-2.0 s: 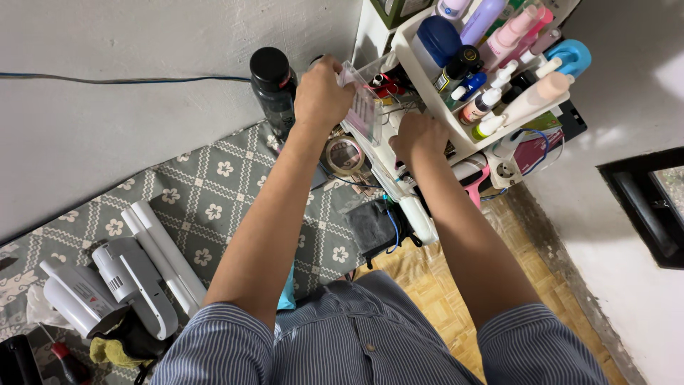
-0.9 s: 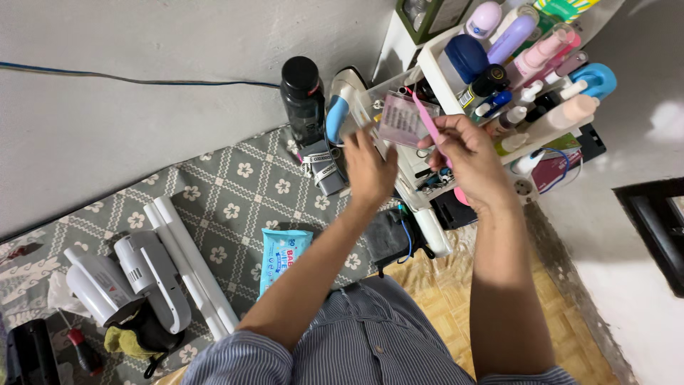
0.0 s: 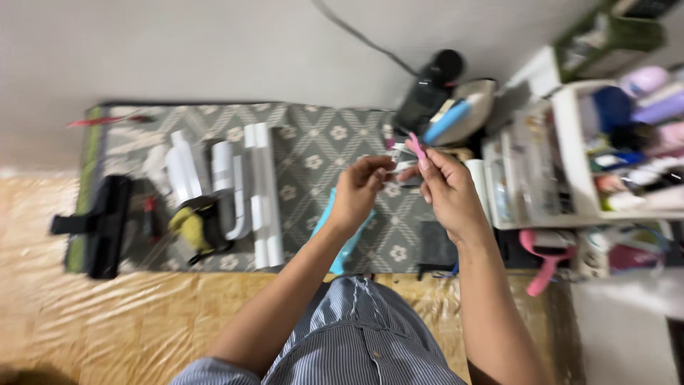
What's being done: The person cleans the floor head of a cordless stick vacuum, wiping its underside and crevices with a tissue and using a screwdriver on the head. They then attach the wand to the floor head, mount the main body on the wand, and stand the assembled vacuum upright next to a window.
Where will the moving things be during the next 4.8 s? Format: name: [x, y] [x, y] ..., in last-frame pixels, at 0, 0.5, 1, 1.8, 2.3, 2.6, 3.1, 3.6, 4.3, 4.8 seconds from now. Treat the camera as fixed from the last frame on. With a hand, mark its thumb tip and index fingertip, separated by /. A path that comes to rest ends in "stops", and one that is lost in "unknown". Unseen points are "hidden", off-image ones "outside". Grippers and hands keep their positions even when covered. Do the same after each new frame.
black vacuum floor head with white neck: [108, 226] [108, 226] [108, 226] [149, 238] [148, 241] [146, 242] [144, 241] [145, 241] [156, 239] [156, 237]
slim pink tool: [417, 148] [192, 247] [185, 209] hidden hidden [189, 203] [198, 206] [204, 193] [201, 206] [201, 206]
left hand: [383, 169]/[391, 161] [167, 245]/[176, 245] [113, 250]/[117, 246] [147, 194]/[150, 182] [147, 205]/[155, 190] [146, 205]/[155, 189] [152, 196]/[154, 186] [157, 189]/[156, 184] [168, 174]/[166, 164] [160, 215]/[134, 202]
right hand: [421, 160]/[407, 145] [192, 260]/[183, 248] [183, 214]/[181, 207] [175, 196]/[177, 192] [175, 197]/[176, 194] [182, 201]/[184, 201] [196, 205]/[191, 207] [197, 191]/[200, 186] [188, 181]/[188, 165] [192, 182]/[196, 177]

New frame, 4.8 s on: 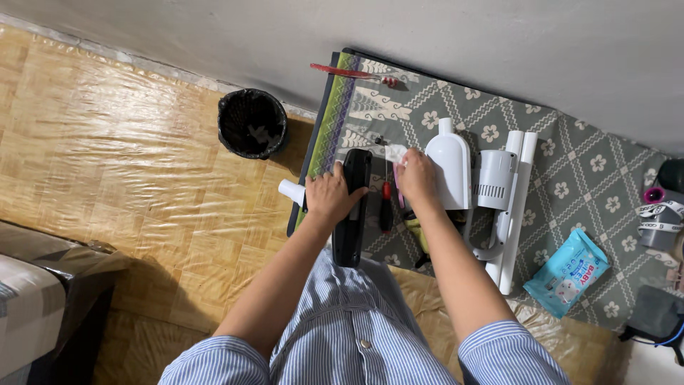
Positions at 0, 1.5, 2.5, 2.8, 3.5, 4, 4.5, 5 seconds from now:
black vacuum floor head with white neck: [349, 210] [348, 235] [358, 228] [355, 215] [373, 221] [368, 215] [374, 214] [387, 226]
crumpled white tissue: [395, 154] [378, 177] [366, 177] [372, 183] [367, 182] [367, 180] [427, 177] [384, 193]
left hand: [366, 192]/[335, 167] [344, 209]/[317, 189] [361, 206]/[327, 179] [359, 201]/[323, 174] [365, 195]/[331, 171] [365, 199]/[328, 173] [367, 193]/[333, 173] [376, 203]/[350, 178]
right hand: [398, 162]/[405, 158] [386, 179]/[390, 170] [372, 191]/[366, 175] [378, 164]/[370, 160] [376, 173]/[372, 162] [372, 168]/[370, 156] [421, 152]/[406, 160] [382, 174]/[385, 168]

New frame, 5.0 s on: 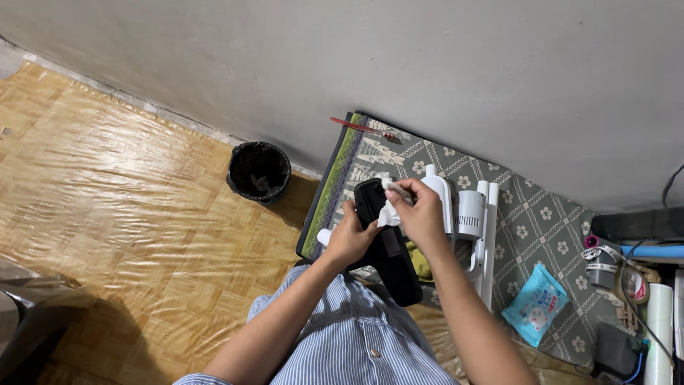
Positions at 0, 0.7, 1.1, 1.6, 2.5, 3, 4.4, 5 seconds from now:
black vacuum floor head with white neck: [387, 243] [408, 251] [439, 278] [444, 298] [465, 310] [471, 303] [473, 299] [462, 305]
crumpled white tissue: [389, 205] [423, 221] [450, 242] [450, 267] [467, 265] [460, 260] [459, 267] [475, 254]
left hand: [378, 222]/[356, 203] [402, 238]/[387, 210] [427, 259]/[413, 224] [433, 276]/[416, 243] [443, 270]/[423, 241] [442, 275]/[425, 247] [448, 268]/[436, 239] [448, 274]/[428, 248]
right hand: [387, 193]/[389, 190] [426, 210]/[426, 216] [454, 243]/[456, 236] [457, 261]/[456, 255] [469, 268]/[471, 255] [464, 250]/[462, 252] [470, 251]/[464, 243] [475, 271]/[477, 253]

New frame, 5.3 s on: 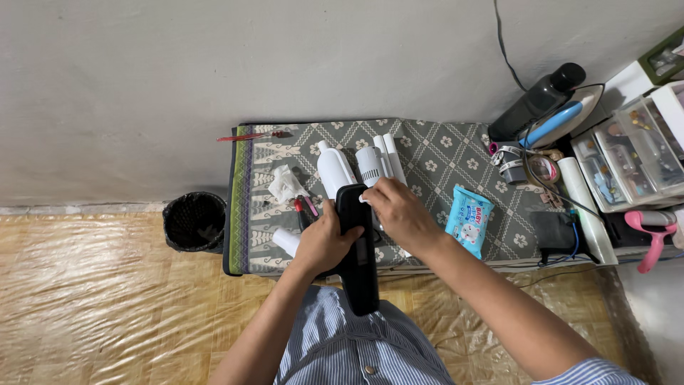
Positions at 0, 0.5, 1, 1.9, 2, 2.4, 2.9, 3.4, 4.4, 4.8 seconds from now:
black vacuum floor head with white neck: [358, 250] [358, 258] [346, 253] [277, 252] [273, 245] [276, 229] [272, 225] [255, 212] stops
crumpled white tissue: [364, 198] [364, 211] [361, 218] [315, 210] [311, 210] [321, 186] [299, 199] [236, 228] [283, 196] [338, 206]
crumpled white tissue: [285, 184] [285, 184] [285, 184] [285, 184] [285, 184] [298, 162] [278, 181] [209, 213] [206, 230] [206, 230]
left hand: [360, 231]/[331, 206] [354, 231]/[343, 216] [351, 234]/[323, 216] [277, 236]/[254, 233] [276, 230]/[253, 225] [288, 221]/[264, 206] [279, 207]/[258, 193] [189, 202]/[192, 202] [249, 179]/[251, 175] [290, 185]/[294, 175]
right hand: [376, 205]/[367, 196] [364, 201]/[361, 195] [355, 203]/[353, 203] [311, 209]/[318, 193] [301, 212]/[308, 190] [315, 167]/[315, 166] [288, 176]/[285, 175] [216, 215]/[219, 210] [284, 179]/[278, 176] [340, 188]/[335, 183]

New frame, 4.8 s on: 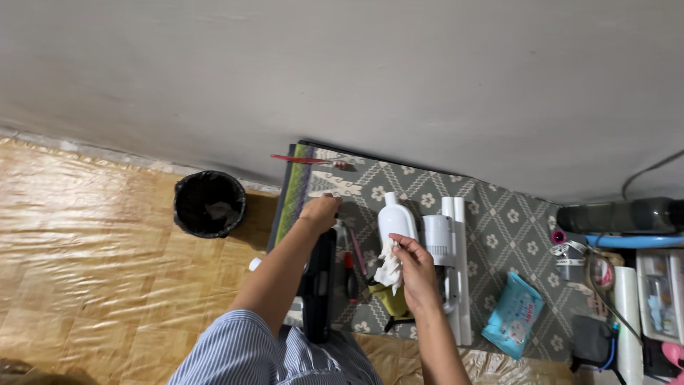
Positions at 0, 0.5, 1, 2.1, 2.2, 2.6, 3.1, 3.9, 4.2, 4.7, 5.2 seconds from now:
crumpled white tissue: [389, 267] [393, 261] [390, 303] [398, 304] [401, 318] [363, 339] [384, 310] [383, 325] [356, 346] [390, 298] [362, 320]
small black roller wheel: hidden [350, 207] hidden [364, 297] [357, 296] hidden hidden hidden hidden [358, 292] [356, 298]
left hand: [334, 217]/[340, 205] [363, 212]/[361, 204] [374, 291]/[374, 279] [354, 299]/[359, 290] [348, 298]/[353, 292] [352, 293]/[352, 294] [357, 316]/[361, 303] [361, 307]/[361, 298] [360, 300]/[361, 298] [349, 297]/[356, 270] [347, 293]/[355, 292]
right hand: [396, 248]/[390, 238] [400, 244]/[397, 236] [382, 282]/[376, 270] [405, 267]/[405, 252] [410, 276]/[409, 260] [367, 318]/[354, 296] [402, 274]/[390, 265] [395, 287]/[381, 276] [374, 318]/[367, 307] [415, 277]/[410, 257] [365, 311]/[360, 296]

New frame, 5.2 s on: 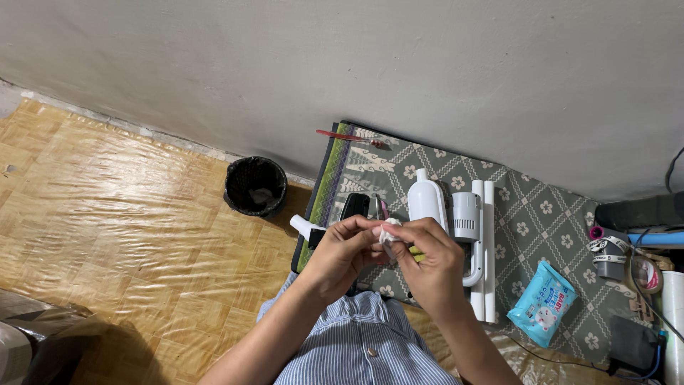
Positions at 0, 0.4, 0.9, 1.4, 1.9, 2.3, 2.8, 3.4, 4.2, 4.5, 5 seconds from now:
black vacuum floor head with white neck: [351, 219] [351, 219] [351, 219] [351, 219] [351, 219] [351, 219] [351, 219] [350, 229] [386, 241] [390, 248] [383, 257]
crumpled white tissue: [388, 235] [398, 237] [395, 241] [393, 237] [387, 213] [389, 191] [383, 184] stops
small black roller wheel: [384, 228] [383, 232] [383, 236] [383, 239] [374, 234] [349, 229] [357, 236] [385, 235] [405, 200] [409, 204] hidden
left hand: [376, 227]/[383, 228] [372, 231]/[375, 227] [377, 238]/[376, 237] [373, 238]/[371, 240] [362, 232]/[371, 227] [342, 230]/[344, 227] [349, 238]/[349, 238] [355, 224]/[337, 205] [387, 223]/[377, 211] [393, 226]/[383, 212] [389, 232]/[380, 219]
right hand: [391, 241]/[388, 225] [402, 235]/[395, 217] [400, 232]/[388, 223] [399, 227]/[386, 222] [389, 202]/[387, 197] [388, 188]/[395, 177] [363, 242]/[357, 228] [391, 237]/[389, 232] [405, 208]/[411, 197] [406, 212]/[413, 199] [402, 217]/[409, 207]

